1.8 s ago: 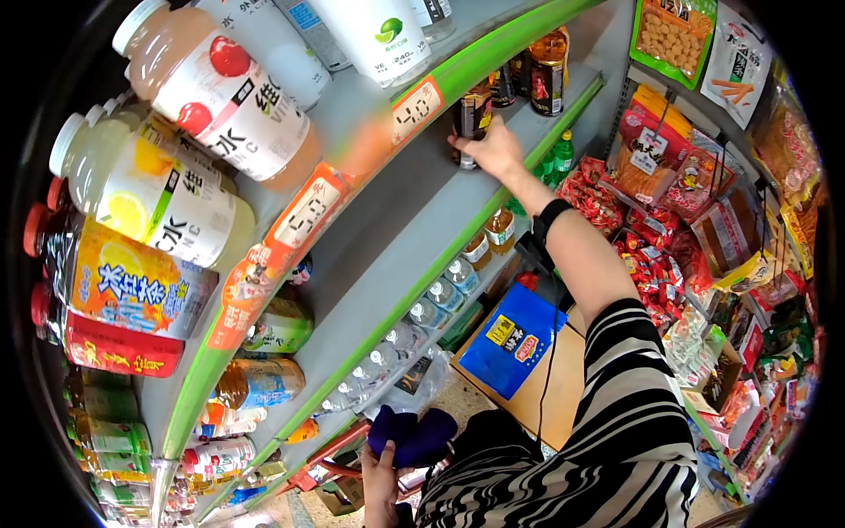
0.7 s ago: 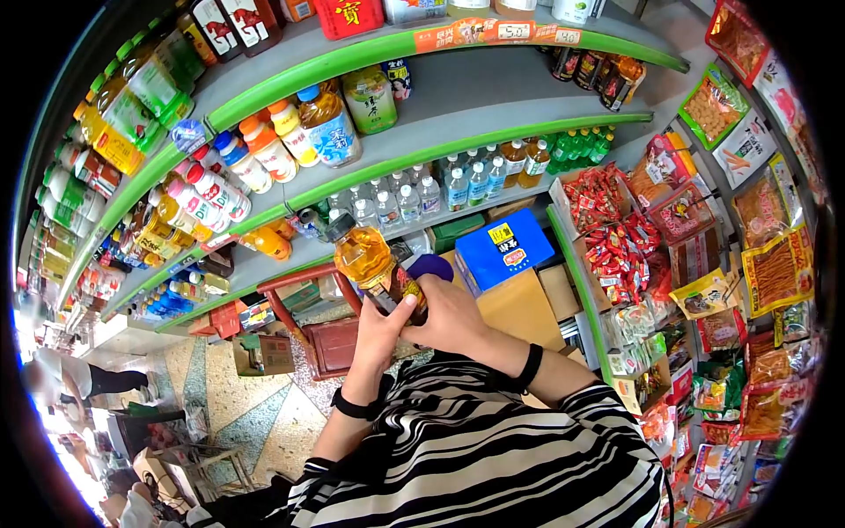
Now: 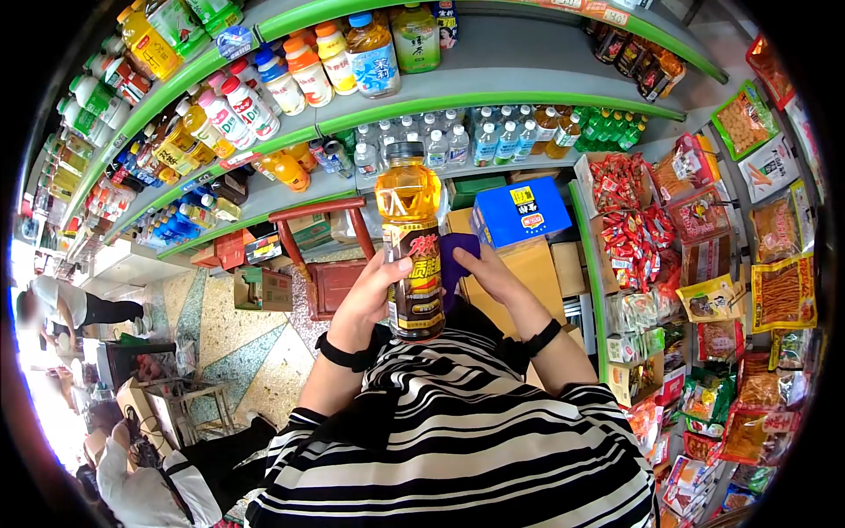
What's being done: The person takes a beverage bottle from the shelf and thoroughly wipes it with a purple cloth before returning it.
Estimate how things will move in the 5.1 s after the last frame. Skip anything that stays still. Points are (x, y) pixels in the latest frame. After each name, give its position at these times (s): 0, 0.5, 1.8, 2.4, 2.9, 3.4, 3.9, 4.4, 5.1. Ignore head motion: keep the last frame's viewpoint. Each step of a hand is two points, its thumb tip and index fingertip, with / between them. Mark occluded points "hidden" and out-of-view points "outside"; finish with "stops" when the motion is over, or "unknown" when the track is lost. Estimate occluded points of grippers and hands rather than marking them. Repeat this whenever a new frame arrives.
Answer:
amber energy drink bottle with black label: (412, 244) (406, 237) (406, 231) (416, 261) (400, 248) (389, 300) (366, 270) (356, 258) (353, 266)
purple cloth: (457, 261) (466, 239) (442, 198) (441, 193) (440, 216) (424, 215) (395, 239) (381, 248) (377, 246)
left hand: (408, 260)/(428, 240) (408, 252)/(418, 235) (417, 269)/(384, 238) (400, 286)/(437, 274) (414, 280)/(379, 258) (377, 296)/(415, 300) (382, 289)/(378, 270) (372, 301)/(343, 284) (378, 321)/(340, 289)
right hand: (454, 250)/(442, 248) (477, 226)/(465, 217) (421, 194)/(422, 172) (451, 184)/(435, 168) (421, 195)/(419, 181) (445, 183)/(398, 197) (381, 229)/(375, 222) (366, 237)/(359, 231) (365, 227)/(365, 214)

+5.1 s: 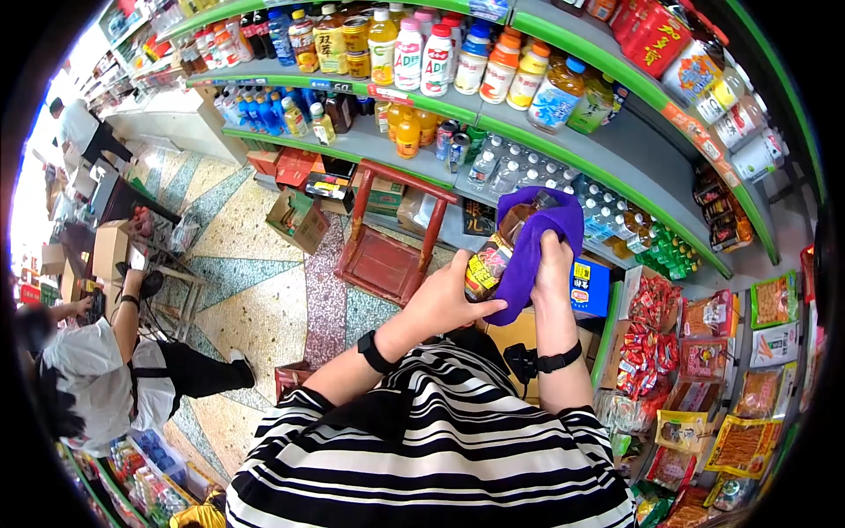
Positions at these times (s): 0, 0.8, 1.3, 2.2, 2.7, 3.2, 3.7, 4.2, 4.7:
amber energy drink bottle with black label: (502, 248) (507, 226) (532, 208) (538, 192) (553, 207) (538, 187) (519, 178) (503, 168) (490, 160)
purple cloth: (535, 244) (529, 236) (558, 223) (557, 209) (575, 217) (552, 209) (533, 202) (527, 211) (516, 206)
left hand: (500, 304)/(470, 260) (500, 256)/(484, 244) (510, 210)/(543, 241) (523, 203)/(534, 220) (523, 200)/(551, 234) (527, 210)/(518, 217) (511, 215)/(487, 210) (510, 182)/(495, 159) (512, 159)/(487, 145)
right hand: (546, 225)/(532, 215) (526, 217)/(516, 208) (565, 185)/(512, 182) (566, 186)/(518, 181) (584, 190)/(547, 175) (554, 182)/(528, 172) (528, 175)/(508, 171) (498, 204)/(498, 192) (479, 204)/(487, 183)

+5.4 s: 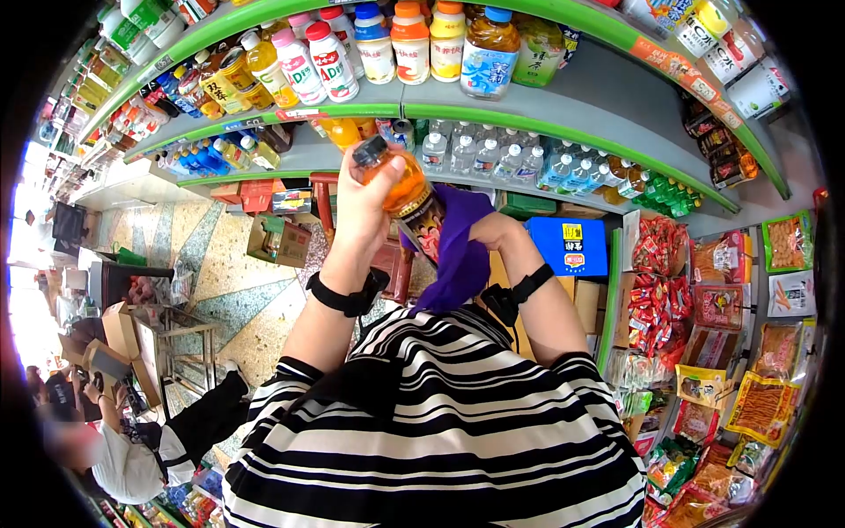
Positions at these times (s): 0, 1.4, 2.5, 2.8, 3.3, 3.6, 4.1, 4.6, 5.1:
amber energy drink bottle with black label: (411, 202) (462, 177) (421, 205) (415, 208) (428, 192) (462, 181) (474, 183) (500, 202) (535, 216)
purple cloth: (456, 248) (489, 206) (482, 218) (498, 193) (452, 228) (465, 214) (477, 229) (508, 229) (561, 233)
left hand: (399, 162)/(384, 147) (436, 224)/(421, 182) (403, 238)/(385, 193) (392, 237)/(380, 195) (430, 182)/(427, 153) (429, 198)/(423, 173) (450, 239)/(452, 219) (453, 226)/(474, 236) (485, 217)/(503, 232)
right hand: (443, 236)/(430, 220) (508, 170)/(478, 158) (491, 188)/(482, 187) (460, 219)/(466, 175) (418, 243)/(421, 182) (446, 203)/(467, 158) (488, 192)/(471, 171) (552, 178)/(526, 163) (609, 174)/(565, 160)

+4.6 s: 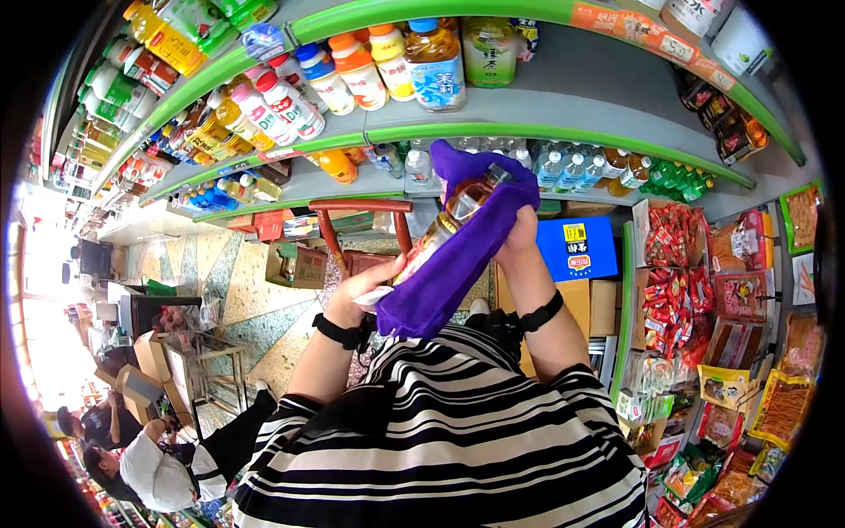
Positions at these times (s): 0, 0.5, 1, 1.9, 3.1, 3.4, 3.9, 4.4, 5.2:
amber energy drink bottle with black label: (449, 224) (491, 234) (485, 231) (397, 264) (375, 276) (372, 281) (371, 292) (390, 299) (368, 290)
purple cloth: (462, 251) (522, 248) (552, 236) (450, 312) (436, 308) (415, 324) (410, 337) (386, 367) (370, 368)
left hand: (399, 256)/(431, 261) (437, 241)/(464, 253) (453, 280)/(459, 248) (385, 355)/(387, 276) (366, 358)/(347, 289) (364, 367)/(348, 293) (369, 370)/(333, 299) (371, 346)/(354, 287) (359, 353)/(374, 302)
right hand: (504, 189)/(476, 177) (577, 173)/(521, 166) (600, 201)/(561, 172) (452, 286)/(440, 269) (434, 293)/(416, 266) (393, 321)/(402, 271) (375, 344)/(382, 295) (339, 374)/(372, 298) (323, 378)/(357, 296)

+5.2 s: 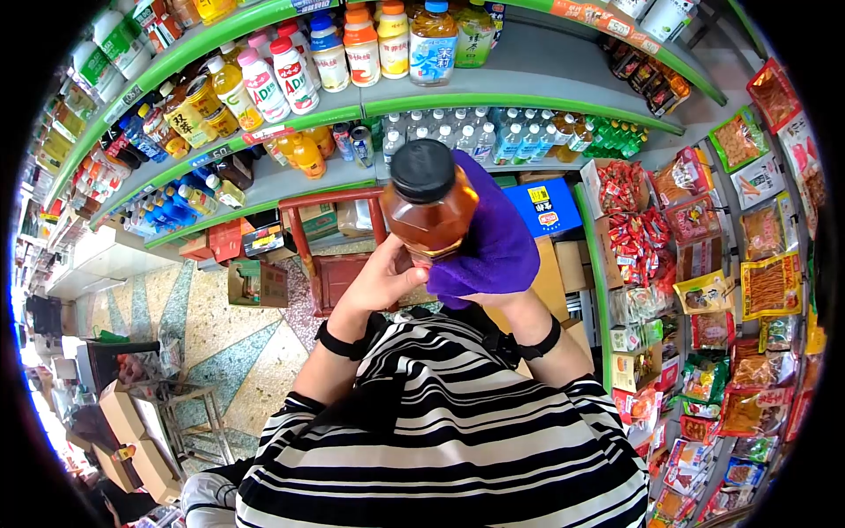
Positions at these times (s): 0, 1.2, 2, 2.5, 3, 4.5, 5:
amber energy drink bottle with black label: (428, 209) (394, 188) (479, 178) (513, 158) (529, 156) (536, 147) (545, 152)
purple cloth: (491, 238) (468, 237) (514, 190) (549, 175) (555, 172) (568, 174) (579, 170)
left hand: (430, 275)/(427, 227) (345, 193)/(427, 221) (452, 194)/(496, 243) (477, 177)/(509, 205) (534, 236)/(505, 194) (545, 234)/(515, 180) (552, 238)/(521, 180)
right hand: (432, 275)/(464, 172) (434, 267)/(436, 198) (504, 178)/(474, 161) (539, 152)/(518, 146) (550, 145)/(527, 142) (548, 179)/(534, 151) (569, 162)/(556, 149)

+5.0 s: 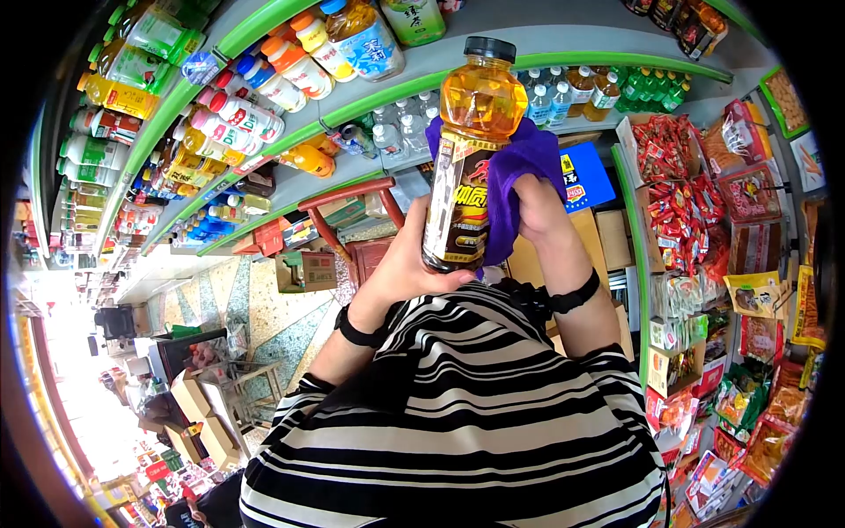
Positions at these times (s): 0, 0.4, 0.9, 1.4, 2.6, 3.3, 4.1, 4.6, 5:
amber energy drink bottle with black label: (470, 158) (482, 162) (495, 154) (464, 187) (493, 195) (532, 3) outside outside outside
purple cloth: (519, 178) (530, 189) (533, 176) (510, 193) (420, 270) (458, 239) (452, 211) (452, 201) (452, 191)
left hand: (472, 279)/(446, 199) (474, 277)/(470, 205) (494, 240)/(473, 187) (476, 205)/(468, 187) (423, 291)/(413, 271) (460, 256)/(462, 256) (457, 226)/(459, 231) (460, 214)/(460, 217) (461, 210)/(461, 210)
right hand: (500, 170)/(479, 154) (535, 129)/(488, 122) (535, 130)/(492, 130) (495, 178)/(474, 181) (478, 205)/(500, 140) outside outside outside outside

